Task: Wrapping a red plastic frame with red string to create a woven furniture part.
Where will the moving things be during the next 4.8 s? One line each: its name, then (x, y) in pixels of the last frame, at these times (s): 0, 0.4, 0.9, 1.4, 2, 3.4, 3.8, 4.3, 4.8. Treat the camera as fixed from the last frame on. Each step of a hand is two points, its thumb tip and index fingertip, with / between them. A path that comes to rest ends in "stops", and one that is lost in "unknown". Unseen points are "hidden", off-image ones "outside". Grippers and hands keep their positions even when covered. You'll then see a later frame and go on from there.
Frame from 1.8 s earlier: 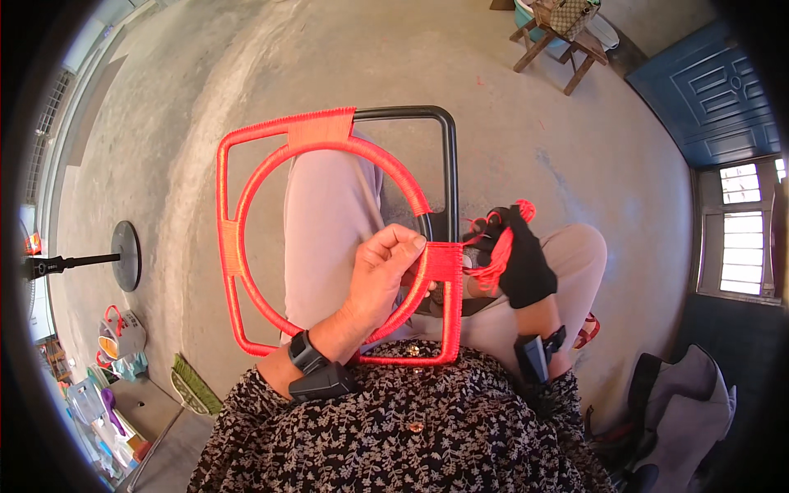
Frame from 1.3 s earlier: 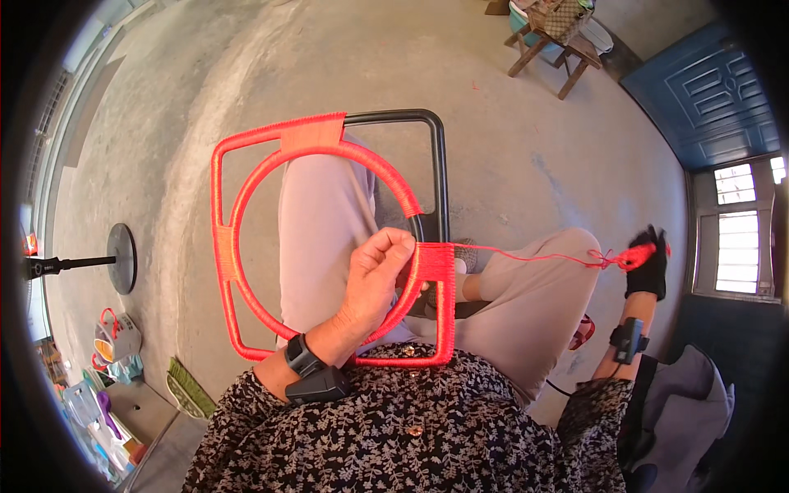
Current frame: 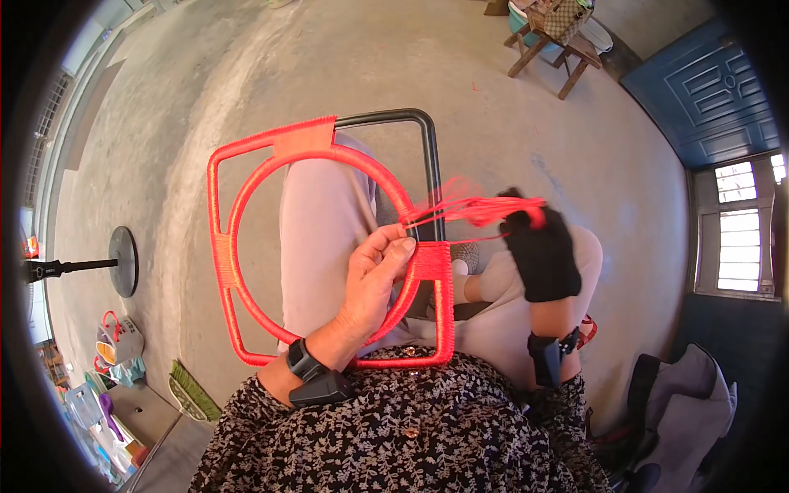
bundle of red string: (503, 210) (640, 257) (489, 234) (494, 272) (405, 224) (495, 232) (485, 230) (488, 253) (594, 221)
left hand: (409, 239)/(415, 234) (417, 242)/(417, 233) (417, 245)/(417, 241) (404, 240)/(412, 241) (397, 247)/(403, 239) (411, 235)/(419, 239) (414, 243)/(419, 249) (418, 251)/(422, 263) (387, 230)/(416, 231)
right hand: (541, 211)/(525, 209) (663, 241)/(660, 231) (463, 243)/(454, 224) (505, 271)/(497, 251) (435, 240)/(437, 196) (502, 229)/(494, 214) (477, 258)/(466, 248) (489, 257)/(475, 252) (608, 213)/(600, 195)

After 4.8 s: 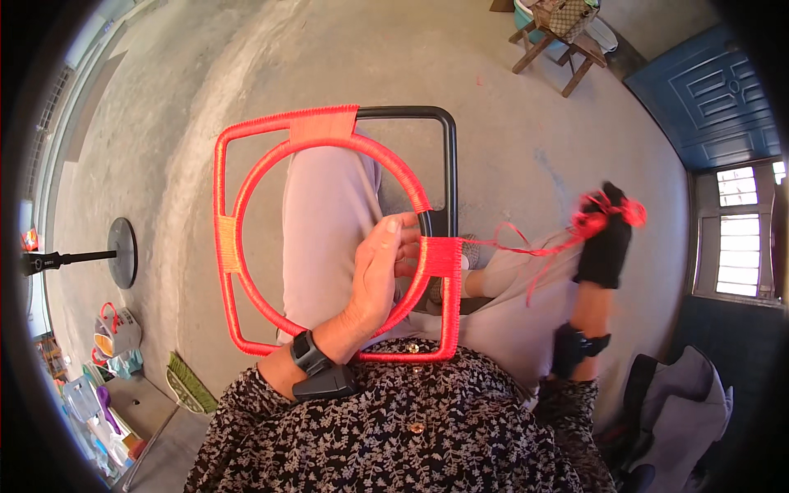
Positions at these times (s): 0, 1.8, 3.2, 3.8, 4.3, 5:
black frame partly wrapped in red string: (334, 238) (337, 236) (336, 234) (330, 237) (329, 236) (322, 250)
bundle of red string: (599, 216) (605, 234) (567, 238) (542, 249) (501, 235) (652, 266)
left hand: (392, 220)/(421, 222) (411, 230)/(430, 233) (432, 236)/(435, 231) (429, 240)/(432, 238) (425, 232)/(429, 233) (419, 238)/(425, 242)
right hand: (614, 207)/(606, 189) (597, 221)/(599, 205) (590, 228)/(584, 219) (546, 243)/(545, 217) (491, 240)/(491, 218) (662, 244)/(657, 235)

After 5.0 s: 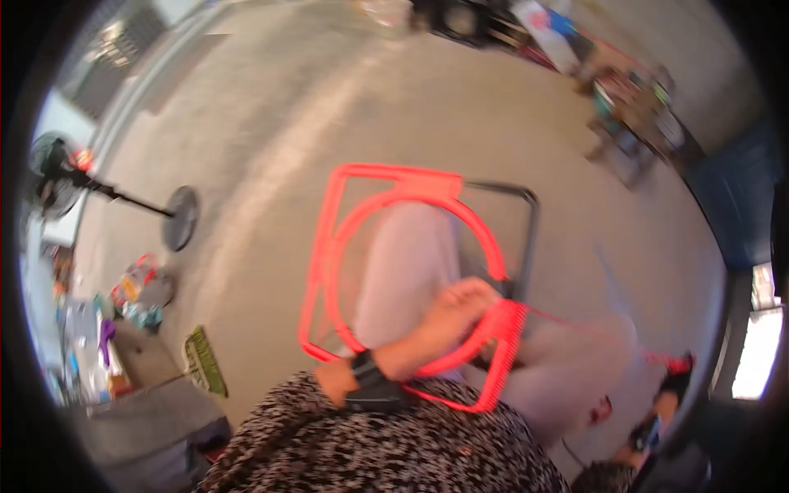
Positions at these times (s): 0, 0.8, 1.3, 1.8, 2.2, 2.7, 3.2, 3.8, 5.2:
black frame partly wrapped in red string: (417, 286) (433, 276) (431, 274) (430, 277) (426, 278) (429, 279) (428, 277) (421, 277) (427, 282)
bundle of red string: (674, 364) (490, 265) (632, 305) (553, 306) (557, 304) (589, 287) (505, 261) (620, 296) (679, 351)
left hand: (499, 298)/(502, 302) (481, 287)/(483, 277) (493, 292)/(489, 270) (496, 293)/(496, 290) (494, 289)/(496, 292) (498, 292)/(500, 297) (483, 276)/(494, 281) (484, 285)/(495, 283) (515, 292)/(517, 305)
right hand: (687, 344)/(685, 336) (531, 288)/(553, 253) (642, 299)/(639, 297) (554, 325)/(553, 302) (581, 285)/(568, 286) (582, 289)/(581, 290) (531, 296)/(529, 280) (613, 312)/(615, 296) (687, 339)/(681, 337)

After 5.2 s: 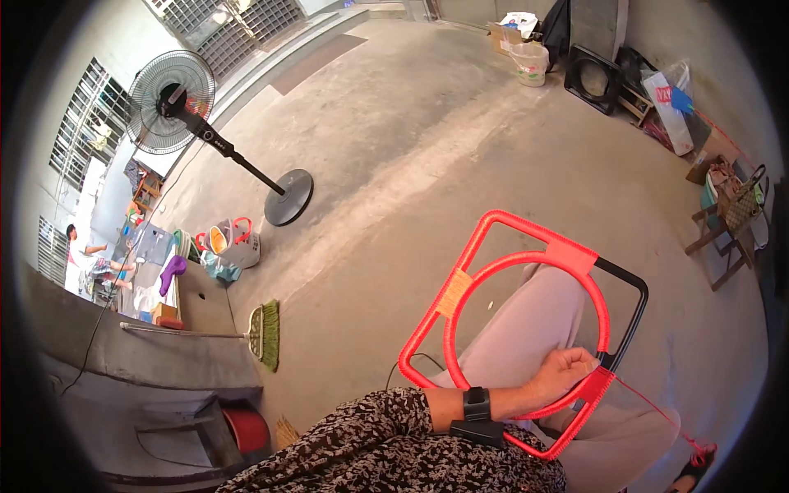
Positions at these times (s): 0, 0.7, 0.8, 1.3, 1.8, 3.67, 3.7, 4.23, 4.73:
black frame partly wrapped in red string: (528, 335) (538, 330) (544, 331) (539, 328) (544, 329) (547, 333) (544, 333) (548, 332) (536, 328)
bundle of red string: (701, 452) (568, 351) (577, 345) (645, 377) (642, 382) (628, 394) (630, 393) (612, 351) (576, 334)
left hand: (598, 363)/(596, 375) (575, 354)/(578, 350) (578, 347)/(582, 342) (580, 351)/(581, 337) (584, 354)/(585, 354) (590, 360)/(589, 367) (590, 359)/(590, 366) (584, 337)/(592, 345) (576, 356)/(583, 352)
right hand: (712, 443)/(708, 439) (595, 357)/(611, 332) (611, 354)/(630, 328) (660, 376)/(657, 372) (646, 387)/(640, 376) (650, 369)/(634, 368) (650, 371)/(636, 370) (611, 371)/(614, 350) (591, 373)/(584, 365)

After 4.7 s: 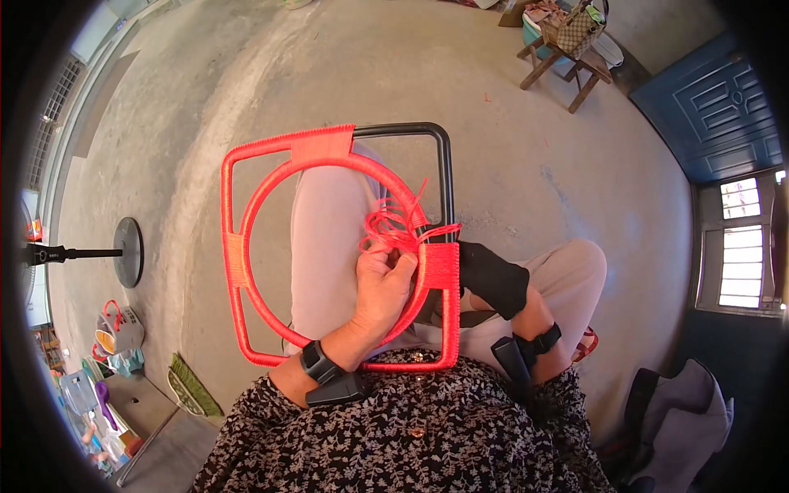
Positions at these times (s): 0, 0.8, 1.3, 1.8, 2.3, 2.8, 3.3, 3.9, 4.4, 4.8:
bundle of red string: (397, 227) (552, 259) (477, 257) (650, 275) (609, 246) (689, 309) (649, 293) (520, 261) (552, 260) (517, 261)
left hand: (413, 251)/(419, 241) (422, 246)/(427, 241) (428, 245)/(430, 245) (429, 252)/(435, 249) (402, 241)/(402, 234) (492, 295)/(506, 268) (479, 255)/(485, 255) (486, 269)/(494, 268) (484, 266)/(487, 269) (478, 268)/(472, 262)
right hand: (443, 259)/(433, 253) (572, 241)/(552, 229) (462, 261)/(459, 261) (652, 262)/(647, 256) (617, 228)/(601, 220) (704, 289)/(701, 270) (658, 280)/(650, 270) (511, 267)/(505, 257) (519, 261)/(523, 249) (505, 262)/(501, 258)

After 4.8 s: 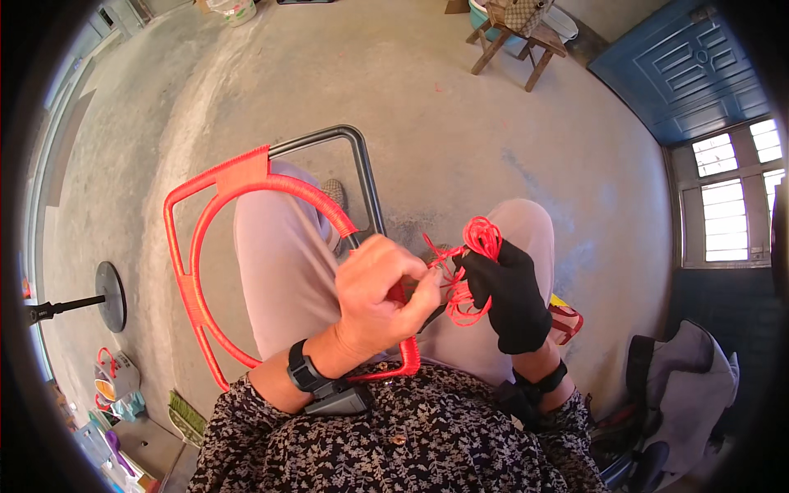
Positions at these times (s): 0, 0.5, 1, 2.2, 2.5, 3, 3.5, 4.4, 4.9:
bundle of red string: (476, 255) (467, 264) (459, 274) (490, 261) (481, 254) (470, 253) (482, 249) (541, 276) (614, 264)
left hand: (431, 270)/(423, 265) (438, 262)/(433, 256) (424, 250)/(430, 250) (395, 222)/(412, 196) (426, 254)/(417, 222) (434, 272)/(440, 260) (427, 264)/(422, 257) (414, 252)/(415, 252) (409, 248)/(408, 244)
right hand: (463, 259)/(459, 254) (452, 269)/(446, 269) (444, 278)/(442, 264) (477, 268)/(475, 267) (470, 261)/(467, 269) (460, 263)/(460, 275) (458, 267)/(464, 244) (564, 255)/(558, 231) (627, 240)/(629, 220)

